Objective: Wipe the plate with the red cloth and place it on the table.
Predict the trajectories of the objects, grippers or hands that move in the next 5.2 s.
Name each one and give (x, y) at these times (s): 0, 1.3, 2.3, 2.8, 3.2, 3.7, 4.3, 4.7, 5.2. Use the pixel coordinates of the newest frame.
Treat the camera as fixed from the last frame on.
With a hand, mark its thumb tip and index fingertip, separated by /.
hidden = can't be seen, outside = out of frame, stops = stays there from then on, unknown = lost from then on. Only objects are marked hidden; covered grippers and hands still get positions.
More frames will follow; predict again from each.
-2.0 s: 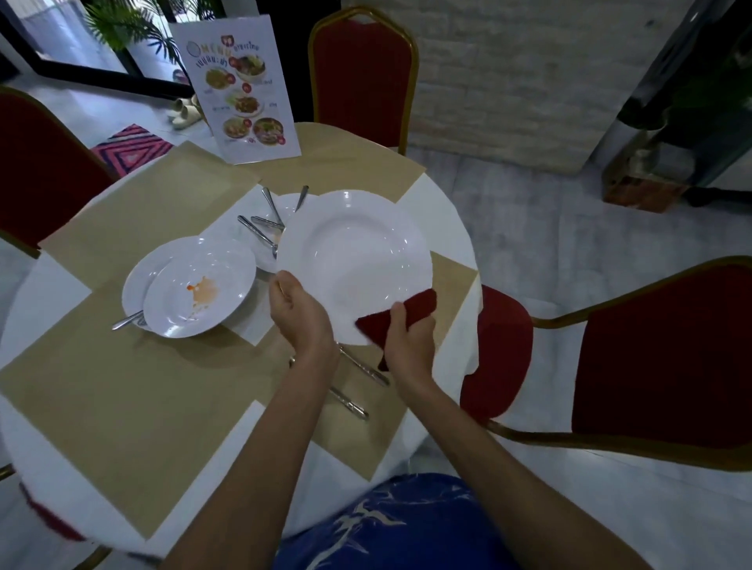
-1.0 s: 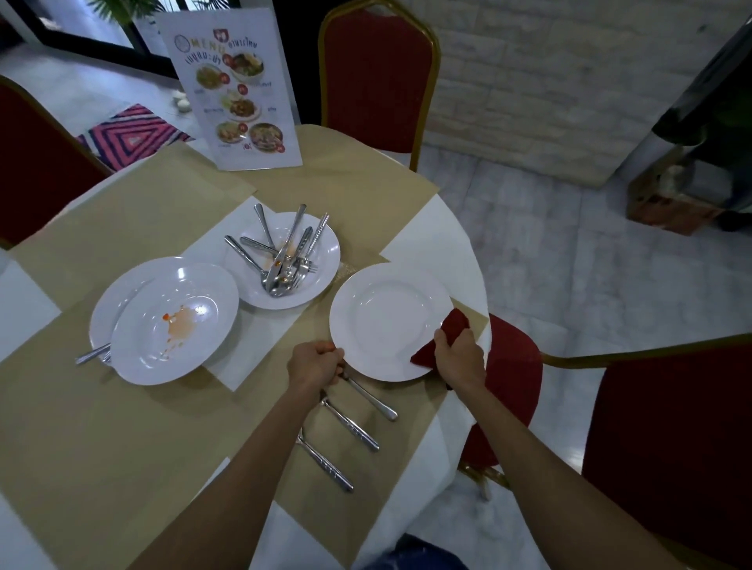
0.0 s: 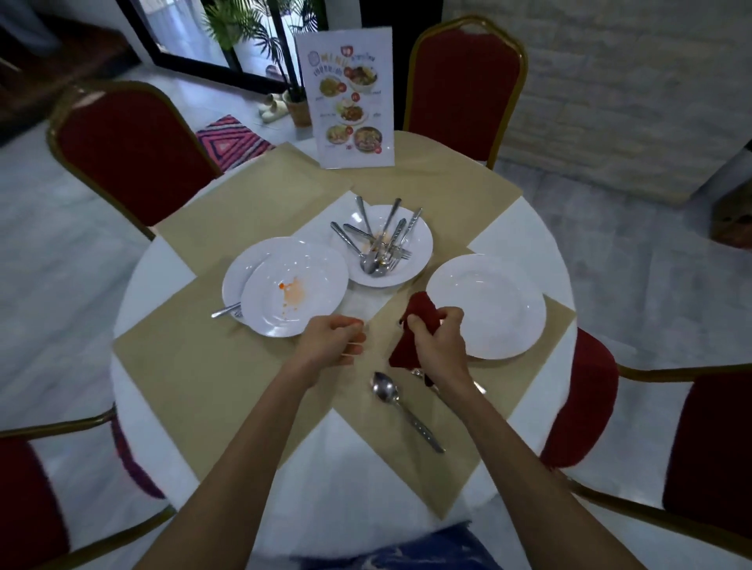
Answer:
white plate: (294, 289) (276, 294) (283, 358) (257, 359) (272, 351) (249, 337) (260, 368) (244, 365) (237, 369)
red cloth: (414, 329) (330, 325) (238, 334) (298, 338) (207, 362) (216, 393) (279, 346) (268, 373) (276, 372)
left hand: (359, 325)/(362, 326) (230, 305)/(228, 294) (193, 301)/(228, 308) (175, 302)/(214, 316) (182, 296)/(219, 300) (157, 284)/(201, 289) (176, 304)/(216, 311) (162, 303)/(199, 312) (161, 307)/(193, 324)
right hand: (412, 315)/(433, 316) (344, 296)/(332, 314) (228, 353)/(243, 328) (275, 360)/(305, 319) (194, 395)/(205, 359) (240, 429)/(220, 401) (291, 356)/(292, 327) (281, 378)/(291, 360) (284, 375)/(297, 362)

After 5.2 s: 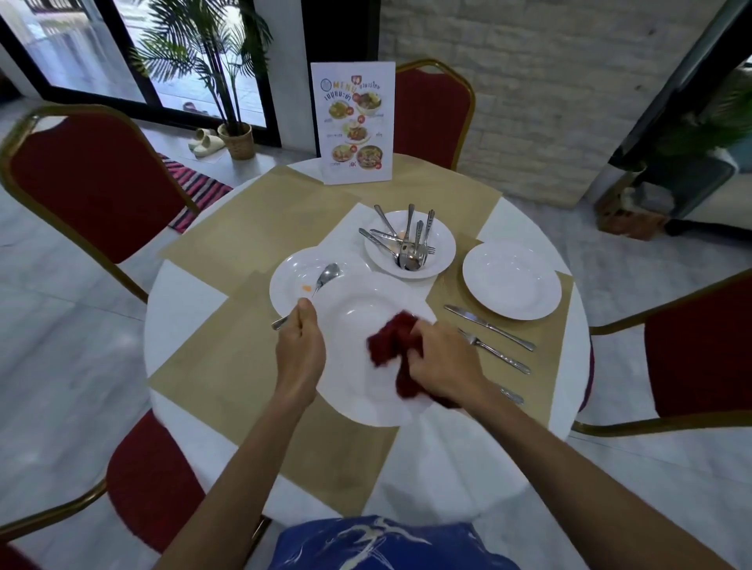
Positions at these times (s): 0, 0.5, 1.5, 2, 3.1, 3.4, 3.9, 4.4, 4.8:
white plate: (370, 349) (382, 391) (360, 378) (351, 294) (340, 379) (347, 398) (345, 412) (337, 409) (334, 411)
red cloth: (398, 349) (382, 323) (400, 329) (375, 355) (402, 393) (410, 398) (403, 413) (393, 417) (398, 412)
left hand: (303, 296)/(330, 310) (356, 297)/(354, 324) (344, 301)/(342, 333) (287, 297)/(296, 291) (262, 372)/(276, 364) (276, 394)/(288, 390) (278, 422)/(280, 413) (267, 410)/(271, 400) (265, 413)/(272, 400)
right hand: (412, 348)/(415, 336) (366, 330)/(371, 292) (370, 328)/(387, 308) (372, 333)/(378, 339) (389, 375)/(397, 369) (397, 383)/(404, 375) (394, 398)/(401, 391) (384, 402)/(396, 396) (396, 395)/(401, 385)

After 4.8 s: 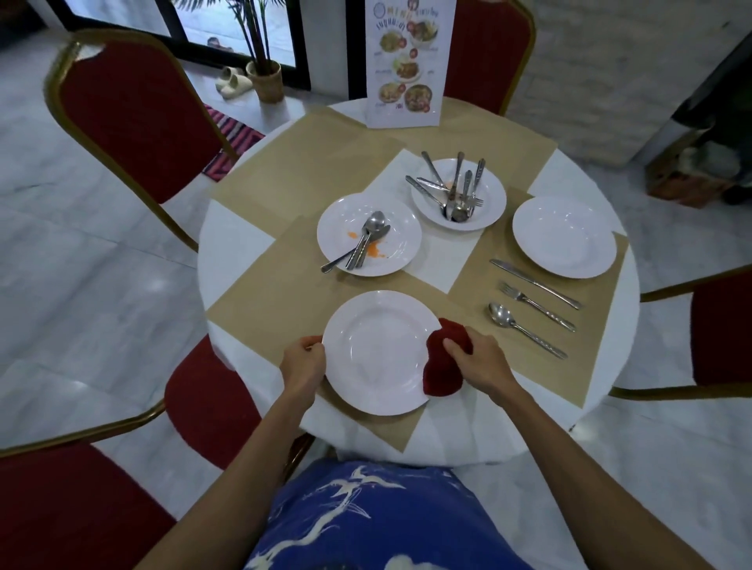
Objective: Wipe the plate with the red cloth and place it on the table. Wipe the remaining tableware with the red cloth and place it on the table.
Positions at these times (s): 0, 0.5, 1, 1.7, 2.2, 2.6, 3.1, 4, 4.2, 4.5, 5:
red cloth: (445, 357) (408, 284) (398, 302) (418, 314) (422, 318) (445, 297) (422, 282) (381, 313) (389, 313) (424, 277) (421, 245)
metal spoon: (365, 240) (365, 240) (365, 240) (365, 240) (368, 235) (382, 239) (381, 292) (364, 283) (361, 278) (388, 271) (396, 279)
left hand: (318, 348)/(322, 338) (312, 291)/(327, 285) (335, 259)/(336, 271) (358, 255)/(348, 245) (359, 251)/(356, 248) (374, 256)/(372, 260) (355, 288)/(350, 298) (346, 250)/(345, 257) (349, 252)/(347, 260) (345, 248)/(344, 261) (371, 288)/(370, 306)
right hand: (445, 341)/(448, 332) (427, 263)/(411, 262) (405, 267)/(398, 288) (426, 295)/(405, 298) (430, 298)/(409, 300) (462, 260)/(454, 274) (418, 270)/(413, 264) (378, 297)/(368, 293) (375, 312)/(367, 296) (412, 280)/(410, 262) (428, 235)/(420, 238)

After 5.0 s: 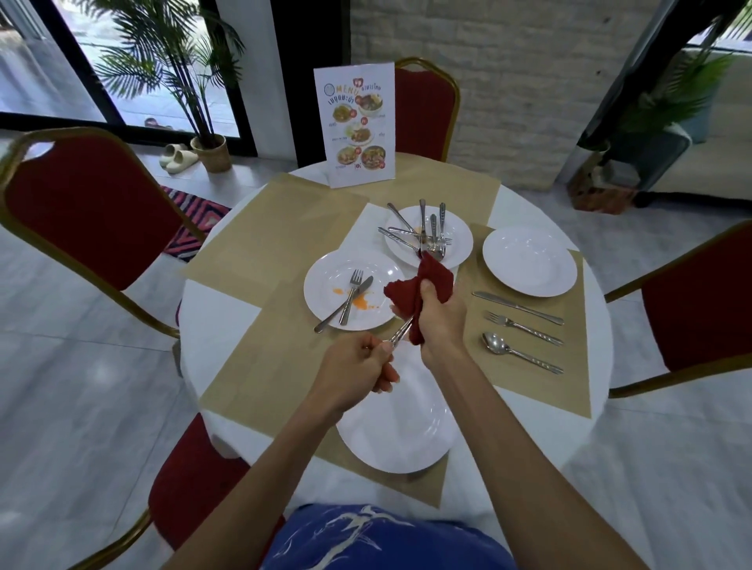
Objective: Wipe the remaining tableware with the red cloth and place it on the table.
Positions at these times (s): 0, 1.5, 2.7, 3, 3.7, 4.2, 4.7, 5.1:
red cloth: (419, 294) (359, 377) (394, 389) (401, 395) (411, 392) (446, 379) (446, 375) (415, 367)
metal spoon: (402, 330) (330, 320) (318, 395) (328, 378) (332, 373) (337, 369) (337, 369) (296, 362)
left hand: (386, 345)/(388, 363) (301, 300)/(315, 317) (324, 392)/(321, 393) (335, 381)/(327, 383) (331, 372)/(330, 368) (340, 378)/(339, 372) (325, 377)/(323, 375) (286, 370)/(293, 367)
right hand: (424, 283)/(417, 287) (354, 360)/(348, 360) (387, 380)/(382, 388) (395, 386)/(388, 392) (408, 382)/(403, 386) (448, 373)/(454, 370) (448, 370)/(454, 369) (413, 359)/(416, 355)

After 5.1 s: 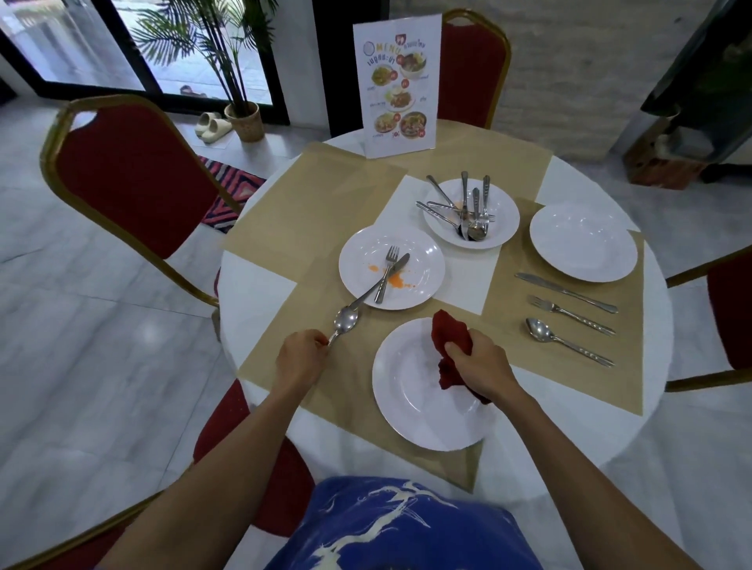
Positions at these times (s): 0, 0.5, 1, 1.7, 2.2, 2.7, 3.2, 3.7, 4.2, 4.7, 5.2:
red cloth: (454, 351) (376, 333) (385, 338) (422, 320) (460, 335) (463, 312) (443, 312) (441, 309) (469, 319) (424, 342) (409, 353)
metal spoon: (331, 340) (294, 326) stops
metal fork: (385, 274) (385, 274) (385, 274) (385, 274) (389, 265) (437, 301) (443, 292) (449, 281) (436, 311) (424, 355) (391, 324)
left hand: (321, 346)/(327, 343) (292, 332)/(294, 330) (293, 331)/(291, 330) (368, 282)/(362, 289) (377, 281)/(368, 280) (430, 308)/(428, 321) (428, 329)/(420, 343) (433, 319)/(440, 326) (419, 330)/(423, 346) (402, 305)/(403, 306) (375, 299)/(373, 305)
right hand: (451, 343)/(454, 338) (372, 327)/(369, 326) (375, 330)/(375, 328) (432, 297)/(422, 306) (471, 314)/(462, 317) (481, 288)/(453, 294) (438, 300)/(434, 306) (461, 290)/(421, 301) (482, 291)/(448, 304) (411, 317)/(409, 327) (393, 334)/(391, 343)

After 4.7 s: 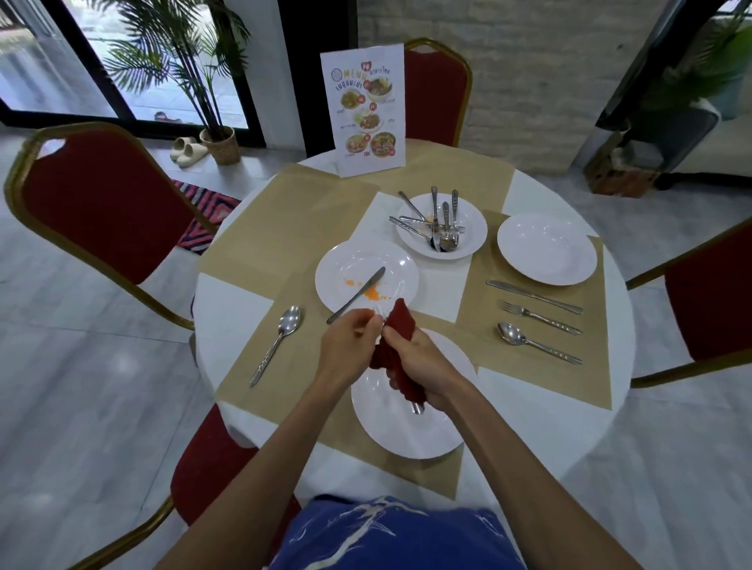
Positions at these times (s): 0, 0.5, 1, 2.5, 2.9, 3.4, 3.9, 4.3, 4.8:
red cloth: (398, 350) (383, 361) (368, 368) (381, 375) (387, 373) (401, 365) (431, 341) (387, 293) (400, 269)
metal fork: (397, 362) (362, 333) (338, 332) (296, 349) (296, 348) (301, 354) stops
metal table knife: (356, 295) (356, 295) (356, 295) (356, 295) (356, 295) (356, 295) (355, 292) (386, 302) (388, 308)
left hand: (375, 315)/(377, 317) (349, 311)/(347, 317) (352, 336)/(353, 346) (303, 363)/(301, 357) (300, 354)/(299, 352) (319, 310)/(313, 318) (348, 299)/(345, 310) (392, 329)/(394, 342) (379, 333)/(379, 350)
right hand: (385, 327)/(383, 337) (366, 344)/(365, 353) (353, 354)/(346, 354) (369, 365)/(367, 369) (373, 362)/(375, 364) (393, 336)/(389, 355) (439, 314)/(420, 321) (385, 283)/(378, 291) (394, 262)/(391, 265)

